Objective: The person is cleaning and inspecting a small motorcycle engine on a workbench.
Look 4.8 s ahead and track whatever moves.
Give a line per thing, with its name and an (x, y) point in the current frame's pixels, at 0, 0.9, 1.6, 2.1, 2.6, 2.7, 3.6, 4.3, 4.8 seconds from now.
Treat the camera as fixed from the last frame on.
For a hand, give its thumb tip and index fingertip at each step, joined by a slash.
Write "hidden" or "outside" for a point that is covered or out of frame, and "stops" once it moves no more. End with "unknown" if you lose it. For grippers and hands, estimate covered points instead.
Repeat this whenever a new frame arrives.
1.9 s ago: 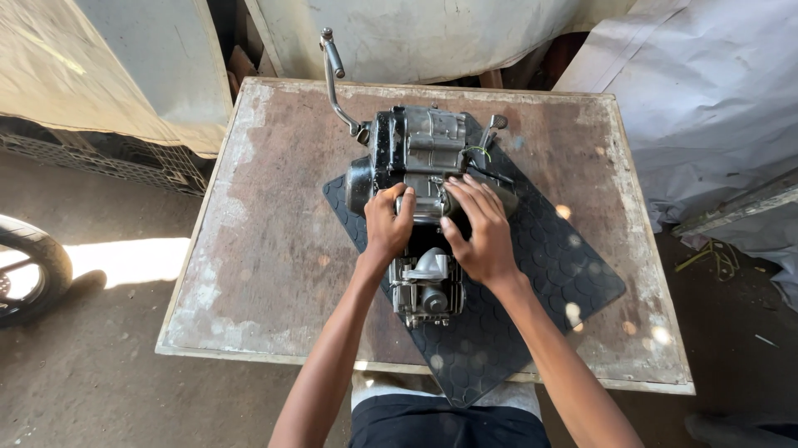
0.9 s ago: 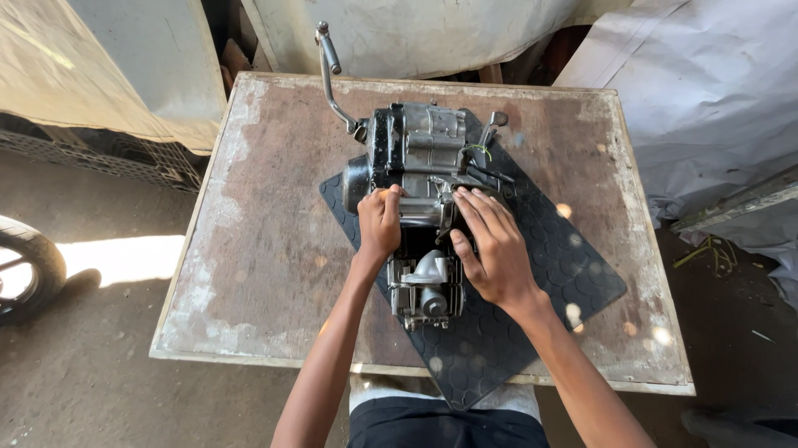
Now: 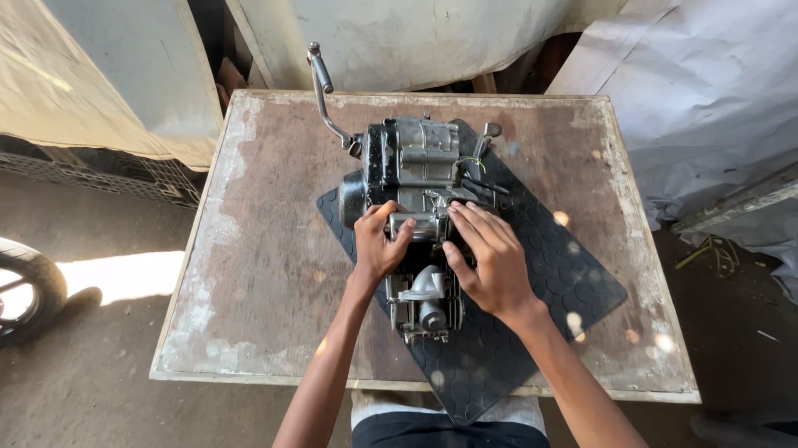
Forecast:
dark olive cleaning cloth: (480, 219) (461, 207) (470, 224) (464, 215) (463, 214) (450, 203) (473, 202) (469, 208) (470, 226)
right hand: (443, 244)/(447, 209) (429, 216)/(432, 193) (437, 248)/(447, 208) (432, 231)/(438, 195) (428, 229)/(433, 198) (412, 214)/(417, 193) (432, 190)/(421, 184) (427, 216)/(437, 192) (446, 245)/(450, 210)

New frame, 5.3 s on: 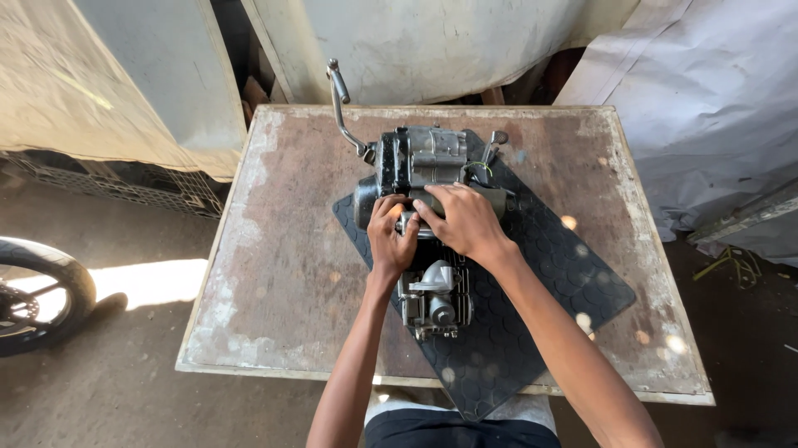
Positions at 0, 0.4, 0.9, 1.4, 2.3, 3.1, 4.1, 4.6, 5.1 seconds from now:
dark olive cleaning cloth: (461, 203) (482, 228) (461, 200) (478, 217) (463, 203) (453, 197) (476, 211) (444, 204) (426, 203)
left hand: (417, 213)/(412, 217) (419, 214)/(410, 221) (419, 211)/(411, 219) (421, 215)/(410, 222) (420, 214)/(417, 212) (421, 213)/(418, 216) (425, 214)/(421, 213) (427, 212)/(413, 173) (423, 209)/(420, 185)
right hand: (416, 203)/(426, 190) (455, 239)/(453, 209) (425, 204)/(425, 192) (441, 241)/(443, 209) (421, 211)/(421, 198) (430, 217)/(444, 190) (468, 253)/(463, 209) (466, 203)/(445, 190) (517, 193)/(503, 178)

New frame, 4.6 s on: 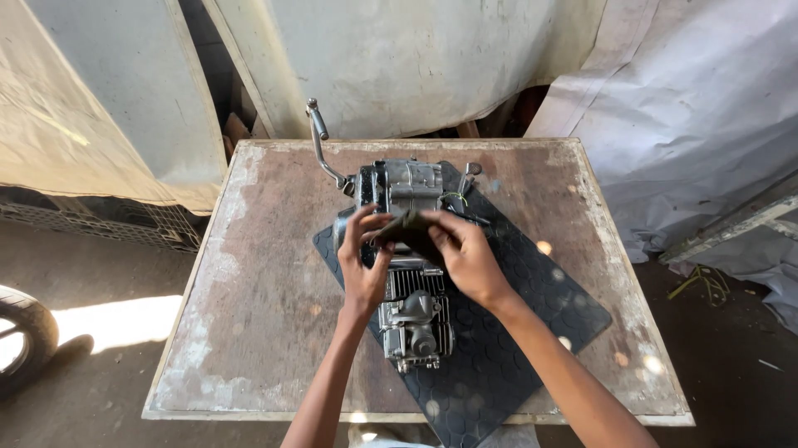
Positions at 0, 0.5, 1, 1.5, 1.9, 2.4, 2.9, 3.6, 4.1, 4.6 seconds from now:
dark olive cleaning cloth: (411, 233) (398, 231) (407, 248) (404, 254) (407, 251) (393, 261) (386, 272) (403, 241) (404, 237) (392, 190)
left hand: (394, 241)/(381, 204) (395, 237)/(392, 214) (417, 291)/(405, 260) (416, 288)/(404, 255) (402, 256)/(411, 241) (402, 244)/(396, 215) (432, 284)/(405, 258) (457, 291)/(414, 236) (420, 280)/(407, 226) (404, 214)/(395, 195)
right hand: (433, 231)/(413, 219) (484, 220)/(470, 205) (465, 219)/(440, 217) (465, 219)/(436, 217) (464, 216)/(436, 213) (461, 220)/(430, 212) stops

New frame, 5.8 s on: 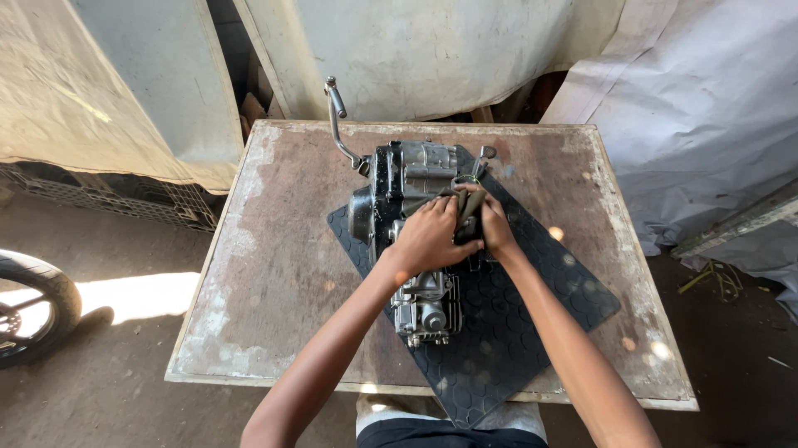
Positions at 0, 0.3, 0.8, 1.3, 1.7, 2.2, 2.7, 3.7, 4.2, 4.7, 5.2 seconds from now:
dark olive cleaning cloth: (456, 209) (457, 214) (460, 214) (458, 210) (448, 215) (428, 218) (432, 214) (435, 220) (430, 214) (419, 222) (424, 222)
left hand: (477, 245)/(451, 200) (476, 260)/(449, 204) (475, 261)/(458, 206) (478, 239)/(458, 199) (460, 252)/(432, 218) (446, 264)/(428, 221) (453, 257)/(426, 238) (455, 261)/(429, 219) (456, 241)/(422, 221) (418, 235)/(413, 218) (416, 250)/(423, 218)
right hand: (473, 190)/(453, 189) (476, 199)/(453, 192) (491, 204)/(461, 196) (499, 204)/(479, 194) (496, 213)/(470, 194) (496, 215)/(472, 196) (499, 216)/(476, 196) (498, 219)/(471, 197) stops

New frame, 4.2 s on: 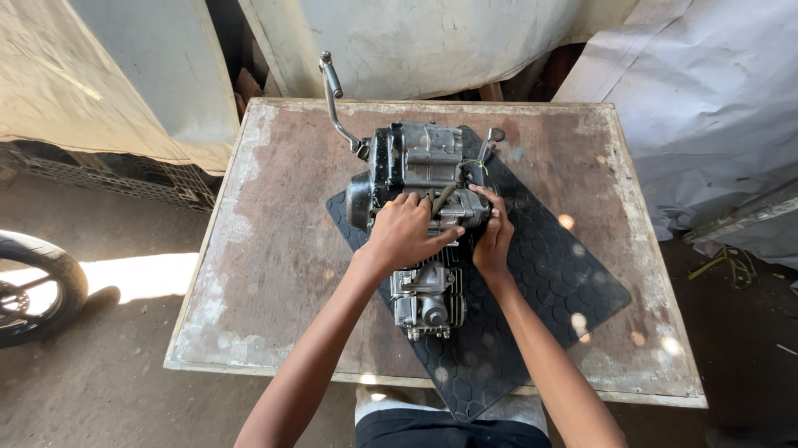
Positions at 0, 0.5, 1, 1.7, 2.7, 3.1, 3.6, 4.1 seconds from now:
dark olive cleaning cloth: (430, 203) (419, 211) (423, 212) (427, 216) (377, 235) (458, 174) (456, 187) (479, 197)
left hand: (456, 232)/(422, 210) (417, 225)/(412, 206) (414, 241)/(422, 207) (422, 252)/(419, 220) (406, 219)/(396, 238) (498, 193)/(469, 158) (460, 213)/(452, 170) (420, 173)/(426, 176)
right hand: (500, 210)/(473, 185) (500, 211)/(473, 187) (497, 210)/(472, 187) (497, 212)/(471, 187) (486, 213)/(473, 192) (518, 189)/(495, 173) (470, 194)/(460, 172) (489, 211)/(492, 193)

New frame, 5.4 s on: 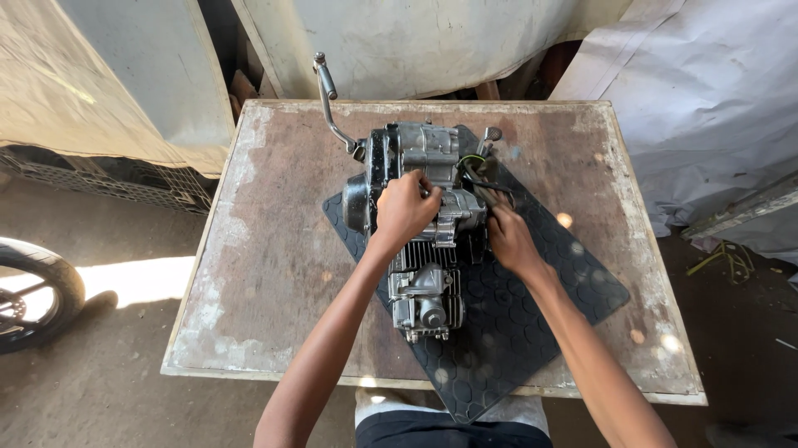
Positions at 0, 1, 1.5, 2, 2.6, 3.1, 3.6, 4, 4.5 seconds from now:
left hand: (434, 193)/(428, 196) (436, 185)/(425, 198) (363, 170)/(356, 171) (361, 172)/(362, 172) (356, 176)/(364, 174) (354, 176)/(360, 174) (354, 171)/(361, 178) (354, 167)/(355, 175) (363, 165)/(366, 168)
right hand: (487, 210)/(480, 194) (484, 226)/(483, 195) (494, 189)/(493, 178) (499, 192)/(498, 182) (484, 186)/(474, 189) (484, 182)/(476, 172) (485, 195)/(481, 178) (486, 185)/(480, 171) (483, 183)/(475, 183)

